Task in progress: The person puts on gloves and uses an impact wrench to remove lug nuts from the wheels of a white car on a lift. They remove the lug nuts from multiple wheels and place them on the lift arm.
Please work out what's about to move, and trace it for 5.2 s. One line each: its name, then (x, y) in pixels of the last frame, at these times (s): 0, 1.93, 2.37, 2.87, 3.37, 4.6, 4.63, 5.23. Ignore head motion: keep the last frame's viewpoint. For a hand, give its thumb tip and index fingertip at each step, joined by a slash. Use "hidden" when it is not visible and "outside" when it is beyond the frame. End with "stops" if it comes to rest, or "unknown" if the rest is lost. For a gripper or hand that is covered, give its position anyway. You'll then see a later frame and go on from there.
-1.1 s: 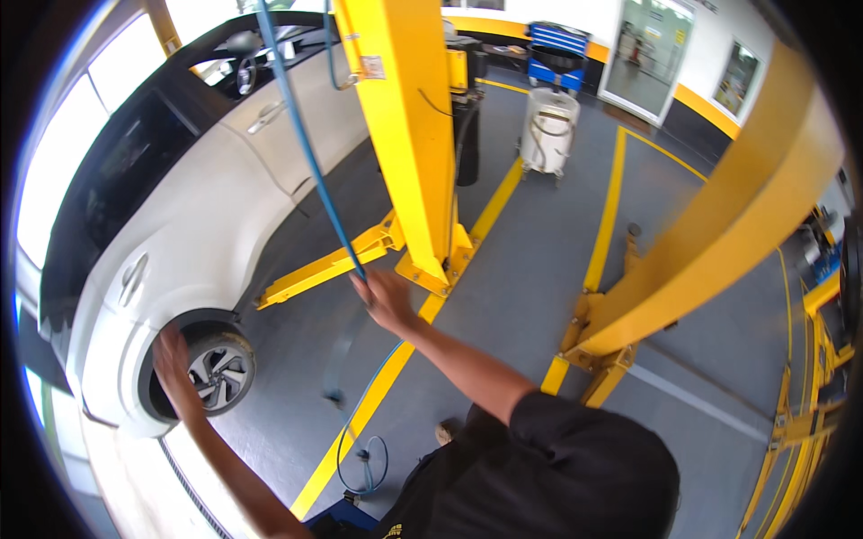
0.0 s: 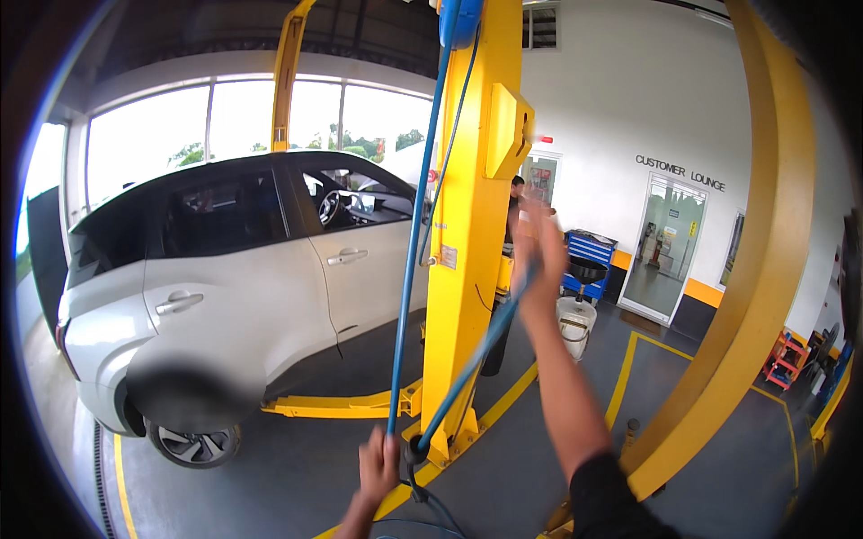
blue air hose: (395, 418) (384, 462) (436, 465) (409, 387) (369, 453) (417, 475) (415, 482) (460, 423)
left hand: (399, 439)/(399, 451) (366, 516)/(371, 524) (343, 286)/(343, 277) (405, 297)/(412, 319) (372, 495)/(373, 505) (394, 430)/(389, 422) (410, 369)/(404, 360) (450, 331)/(453, 348)
right hand: (524, 218)/(528, 199) (404, 80)/(405, 95) (429, 475)/(436, 477) (474, 339)/(486, 311) (420, 215)/(429, 227) (420, 472)/(424, 475) (421, 475)/(426, 479) (426, 201)/(448, 193)

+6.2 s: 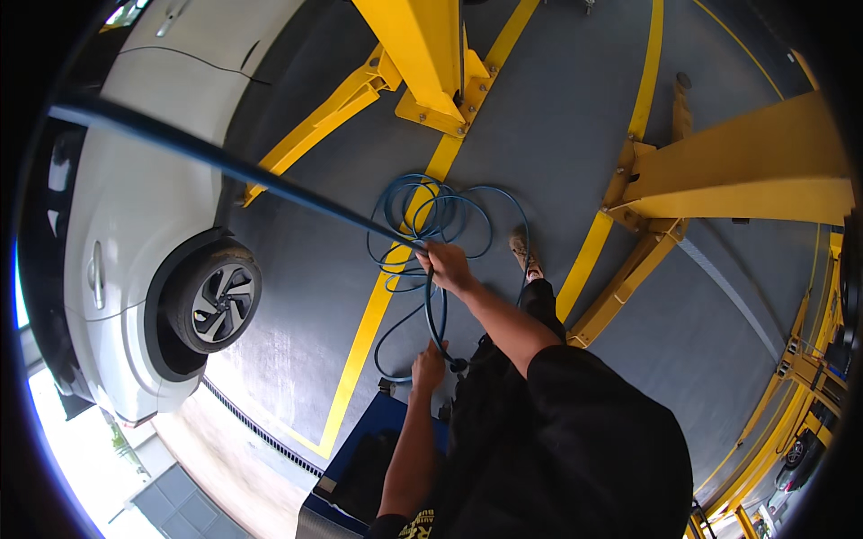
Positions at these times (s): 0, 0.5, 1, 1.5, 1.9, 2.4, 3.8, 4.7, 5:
blue air hose: (421, 243) (435, 246) (719, 51) hidden hidden outside (447, 204) stops
left hand: (443, 344)/(434, 346) (463, 316)/(446, 297) unknown
right hand: (418, 254)/(425, 251) (489, 277)/(503, 271) (649, 85)/(638, 37) outside (701, 88)/(702, 93) outside (517, 222)/(511, 218) (506, 467)/(504, 463) (581, 531)/(579, 528)

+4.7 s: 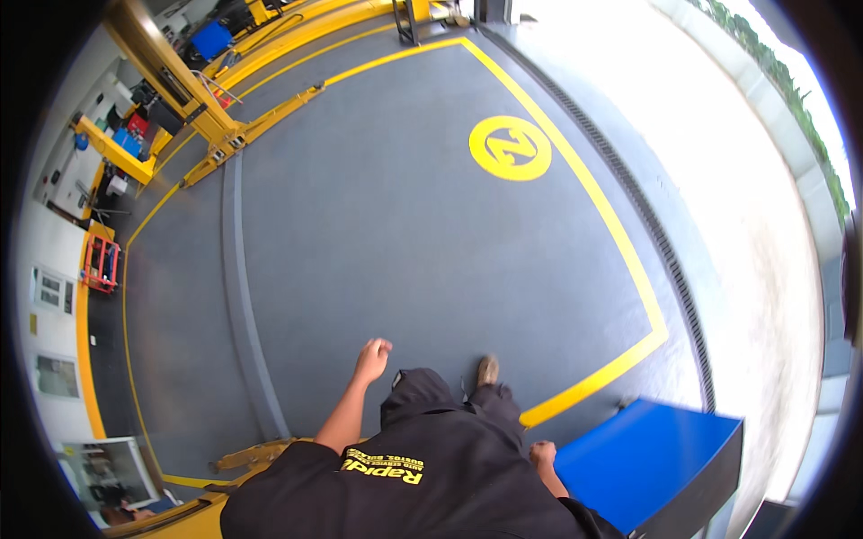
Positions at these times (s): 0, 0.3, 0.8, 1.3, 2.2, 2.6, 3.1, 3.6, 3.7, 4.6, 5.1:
dark grey work glove: hidden hidden hidden outside outside outside outside outside outside (408, 13) (315, 109)
dark grey work glove: hidden hidden hidden outside outside outside outside outside outside (434, 47) (418, 138)
left hand: (383, 347)/(386, 347) (375, 312)/(381, 317) (395, 108)/(399, 113) (414, 92)/(418, 97) outside outside outside outside (418, 4)/(418, 7) (408, 50)/(410, 52) (353, 149)/(353, 153)
right hand: (533, 445)/(532, 444) (536, 236)/(536, 238) (536, 151)/(537, 153) (508, 47)/(508, 47) outside outside outside (415, 5)/(417, 5) (408, 16)/(411, 17) (380, 67)/(407, 69) (259, 181)/(270, 198)

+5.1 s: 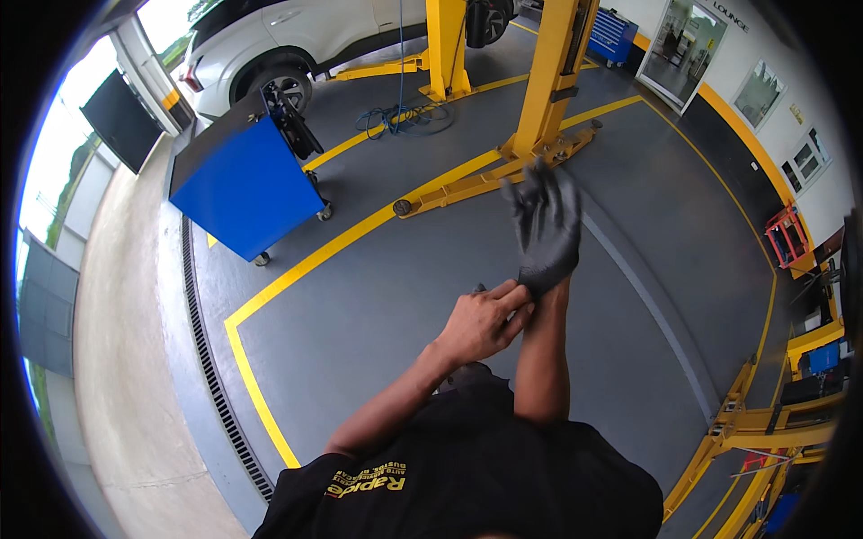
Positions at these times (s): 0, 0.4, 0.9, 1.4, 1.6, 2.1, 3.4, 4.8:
dark grey work glove: (545, 232) (444, 95) (477, 49) (497, 13) (495, 8) outside (545, 11) hidden
dark grey work glove: (443, 331) (410, 141) (448, 74) (480, 48) (478, 45) hidden hidden (527, 17)
left hand: (523, 308)/(519, 302) (424, 109)/(418, 109) (458, 67)/(453, 65) (490, 46)/(488, 50) (493, 45)/(488, 43) (497, 19)/(495, 17) (544, 30)/(544, 29) (518, 21)/(522, 22)
right hand: (575, 187)/(544, 169) (467, 90)/(438, 84) (501, 70)/(486, 60) (513, 31)/(502, 31) (513, 24)/(505, 25) outside (545, 32)/(552, 31) (528, 15)/(528, 15)

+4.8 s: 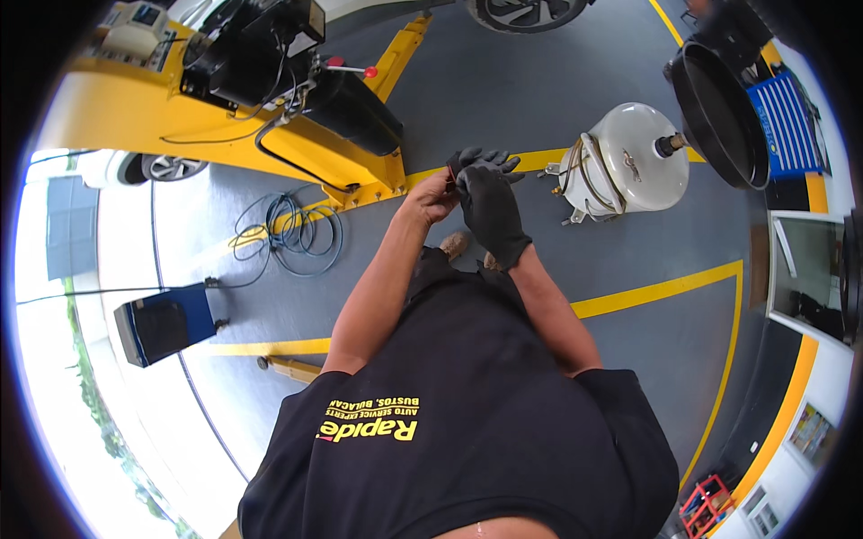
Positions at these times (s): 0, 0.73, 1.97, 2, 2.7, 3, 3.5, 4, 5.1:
dark grey work glove: (483, 164) (306, 222) (174, 232) (177, 230) (214, 218) (217, 221) (266, 232) (267, 246) (225, 258)
left hand: (454, 157)/(469, 162) (302, 216)/(299, 189) (169, 236)/(167, 218) (172, 233)/(171, 215) (213, 201)/(226, 188) (228, 201)/(239, 187) (271, 241)/(279, 223) (284, 264)/(295, 248) (244, 260)/(245, 243)
right hand: (465, 185)/(465, 180) (328, 249)/(330, 241) (188, 246)/(187, 240) (188, 243)/(188, 238) (195, 248)/(201, 242) (196, 254)/(193, 244) (252, 236)/(254, 229) (251, 255)/(266, 242) (215, 262)/(225, 265)

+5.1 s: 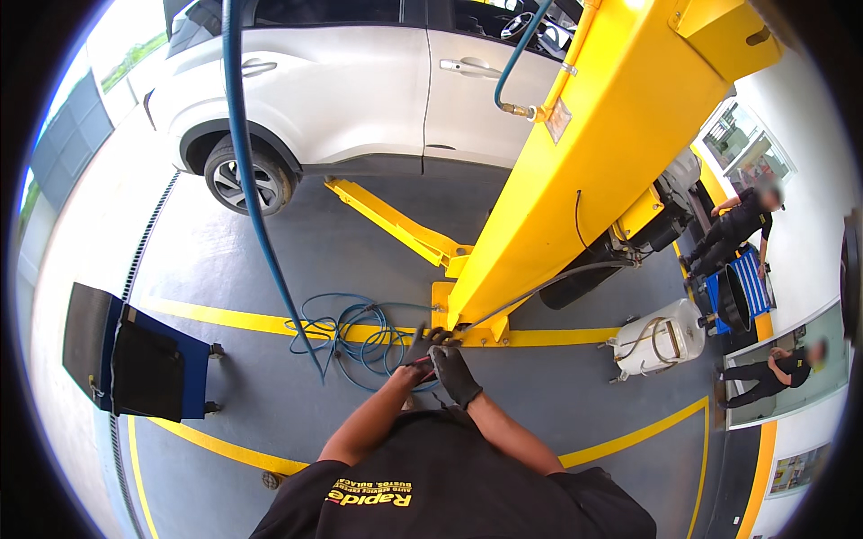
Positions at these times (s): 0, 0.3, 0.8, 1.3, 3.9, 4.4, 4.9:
blue air hose: (357, 334) (357, 334) (357, 334) (357, 334) (342, 338) (408, 345) (588, 394)
dark grey work glove: (422, 349) (414, 356) (396, 330) (407, 267) hidden hidden hidden
left hand: (450, 361)/(456, 342) (438, 364)/(441, 346) (415, 304)/(426, 289) (385, 234)/(418, 222) (334, 322)/(327, 318) (394, 411)/(393, 410) (620, 361)/(606, 380)
right hand: (427, 349)/(429, 358) (425, 362)/(428, 354) (384, 372)/(380, 361) (417, 307)/(414, 308) (386, 382)/(388, 380) (444, 381)/(428, 378) (611, 382)/(604, 383)

